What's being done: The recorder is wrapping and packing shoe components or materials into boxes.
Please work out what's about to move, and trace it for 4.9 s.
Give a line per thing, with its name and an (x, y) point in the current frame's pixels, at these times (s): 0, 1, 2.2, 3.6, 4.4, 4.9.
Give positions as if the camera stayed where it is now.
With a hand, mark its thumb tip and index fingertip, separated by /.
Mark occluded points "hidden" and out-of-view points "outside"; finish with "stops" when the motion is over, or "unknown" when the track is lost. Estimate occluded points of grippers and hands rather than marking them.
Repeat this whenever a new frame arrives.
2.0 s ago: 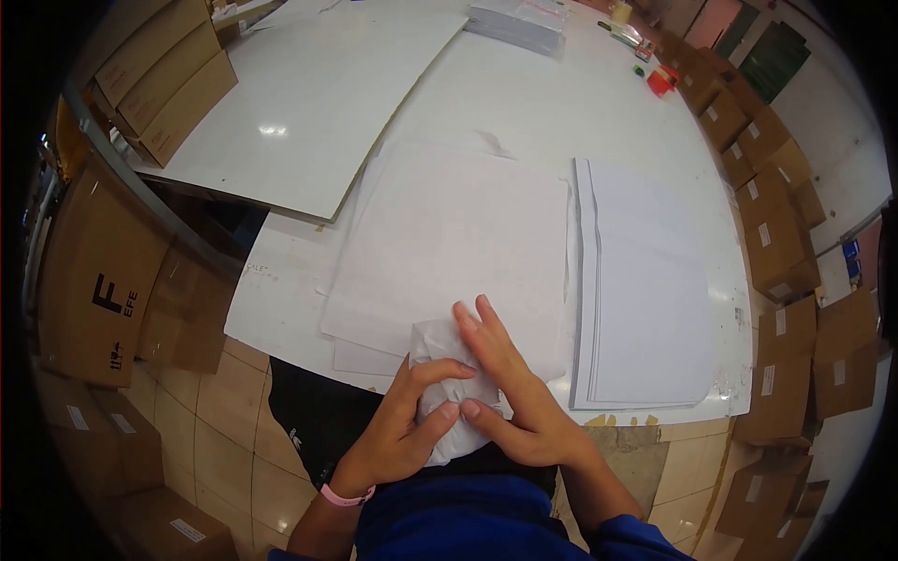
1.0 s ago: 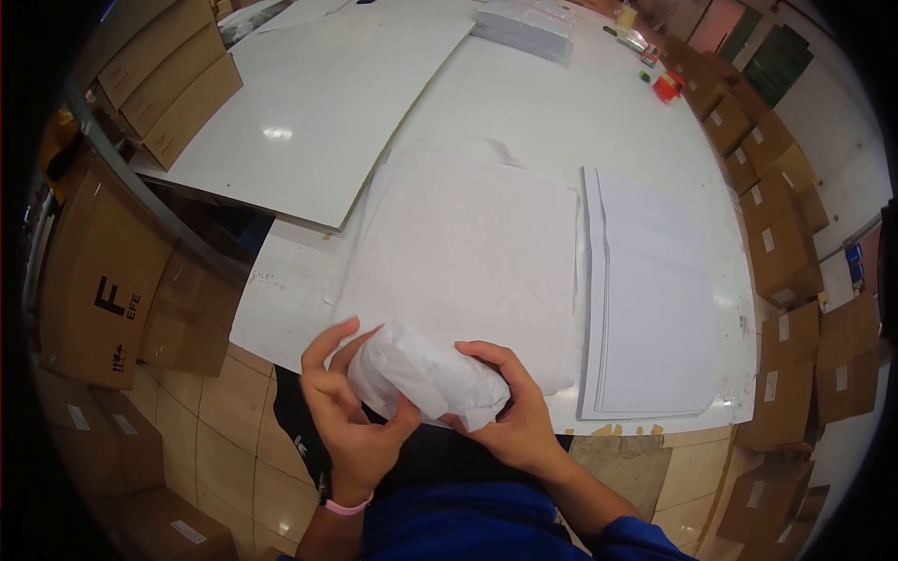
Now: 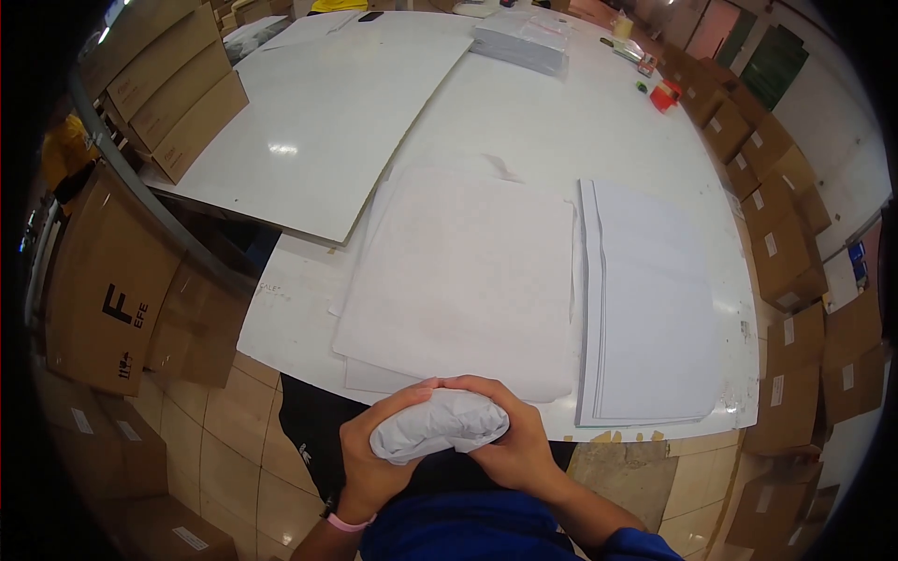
white tissue paper wad: (439, 425) (409, 424) (379, 434) hidden hidden hidden
white stuffing paper sheets: (655, 306) (655, 306) (655, 306) (655, 306) (655, 298) (619, 274)
left hand: (445, 438)/(426, 389) (473, 472)/(385, 367) (374, 463)/(361, 355) (315, 372)/(297, 358) (304, 381)/(279, 370) (340, 425)/(390, 385)
right hand: (444, 440)/(447, 382) (441, 482)/(436, 375) (400, 460)/(386, 397) (539, 350)/(532, 327) (623, 339)/(632, 310) (579, 319)/(576, 290)

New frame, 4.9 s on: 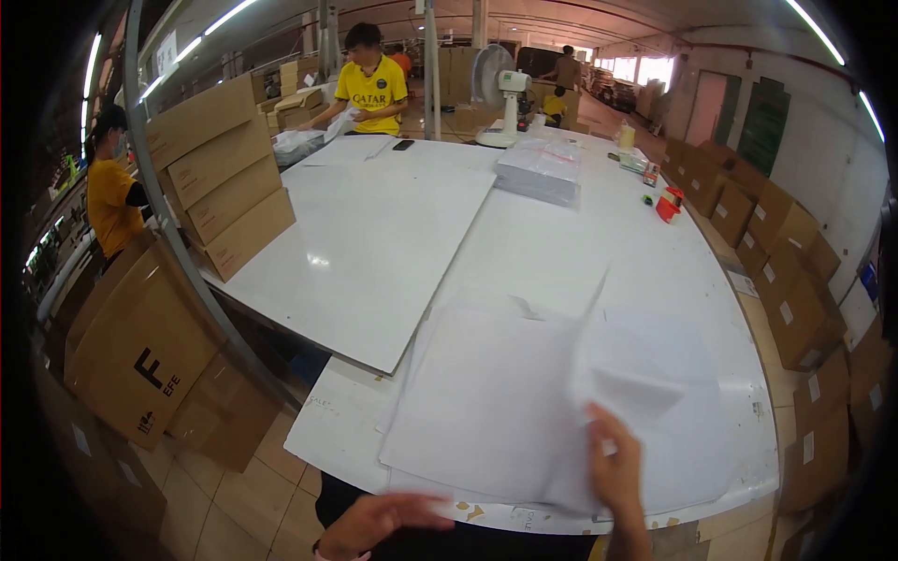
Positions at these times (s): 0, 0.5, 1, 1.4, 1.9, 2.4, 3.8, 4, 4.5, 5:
white stuffing paper sheets: (624, 393) (466, 424) (454, 429) (463, 419) (458, 429) (460, 417) (443, 408) (480, 402) (511, 398) (495, 404)
thin white wrapping tissue sheet: (484, 400) (484, 400) (484, 400) (484, 400) (484, 400) (484, 400) (484, 400) (484, 400) (440, 414) (438, 421)
left hand: (389, 517)/(430, 489) (424, 454)/(425, 433) (428, 450)/(420, 422) (435, 463)/(431, 432) (433, 460)/(430, 433) (444, 464)/(441, 435) (457, 449)/(459, 427) (480, 443)/(492, 429) (452, 474)/(455, 461) (459, 470)/(457, 456)
right hand: (592, 433)/(589, 410) (610, 436)/(613, 410) (642, 419)/(637, 405) (455, 483)/(433, 457) (649, 443)/(652, 423) (569, 448)/(556, 434) (486, 502)/(485, 450) (499, 506)/(482, 456) (516, 451)/(511, 420) (492, 476)/(499, 433)

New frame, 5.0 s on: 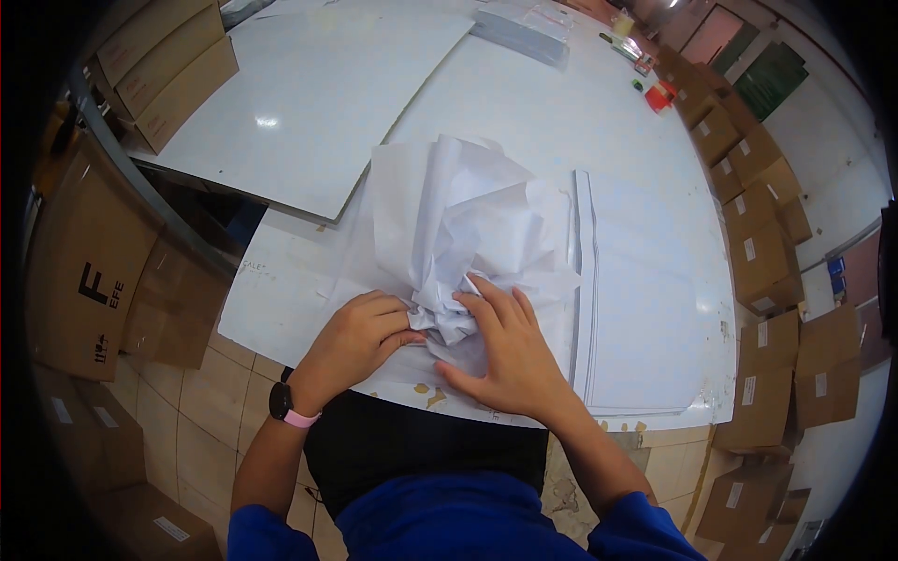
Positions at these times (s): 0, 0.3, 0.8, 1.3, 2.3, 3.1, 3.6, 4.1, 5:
white stuffing paper sheets: (466, 259) (461, 273) (477, 251) (484, 242) (463, 206) (451, 248) (431, 243) hidden hidden
thin white wrapping tissue sheet: (393, 280) (435, 258) (476, 300) (470, 289) (464, 254) (454, 288) (456, 278) (461, 265) (456, 209)
left hand: (417, 344)/(415, 326) (432, 327)/(428, 305) (450, 301)/(443, 275) (445, 265)/(437, 260) (444, 264)/(466, 229) (446, 294)/(456, 255) (455, 283)/(451, 253) (452, 247)/(444, 250) (445, 262)/(454, 243)
right hand: (458, 353)/(467, 298) (458, 343)/(463, 292) (464, 293)/(466, 274) (496, 314)/(515, 277) (475, 254)/(478, 232) (462, 293)/(469, 282) (472, 248)/(462, 229) (475, 239)/(479, 239) (450, 239)/(452, 191)

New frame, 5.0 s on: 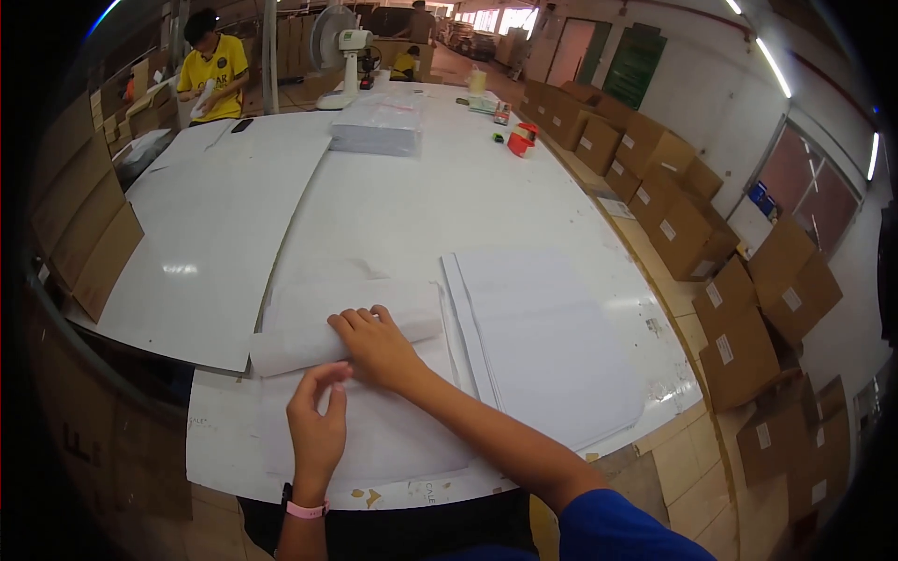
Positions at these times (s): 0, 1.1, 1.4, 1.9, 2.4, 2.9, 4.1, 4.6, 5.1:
thin white wrapping tissue sheet: (347, 334) (319, 417) (317, 443) (325, 414) (334, 438) (322, 451) (355, 502) (361, 500) (322, 489)
left hand: (338, 387)/(340, 370) (299, 378)/(334, 378) (301, 399)/(331, 399) (328, 426)/(325, 397) (376, 513)/(329, 422) (345, 496)/(354, 448) (321, 494)/(350, 444) (335, 469)/(371, 458) (302, 479)/(274, 441)
right hand: (346, 363)/(334, 322) (351, 479)/(305, 491) (348, 519)/(323, 523) (339, 490)/(353, 393) (355, 515)/(332, 429) (348, 493)/(335, 420) (353, 498)/(306, 465) (356, 503)/(309, 451) (354, 524)/(341, 431)

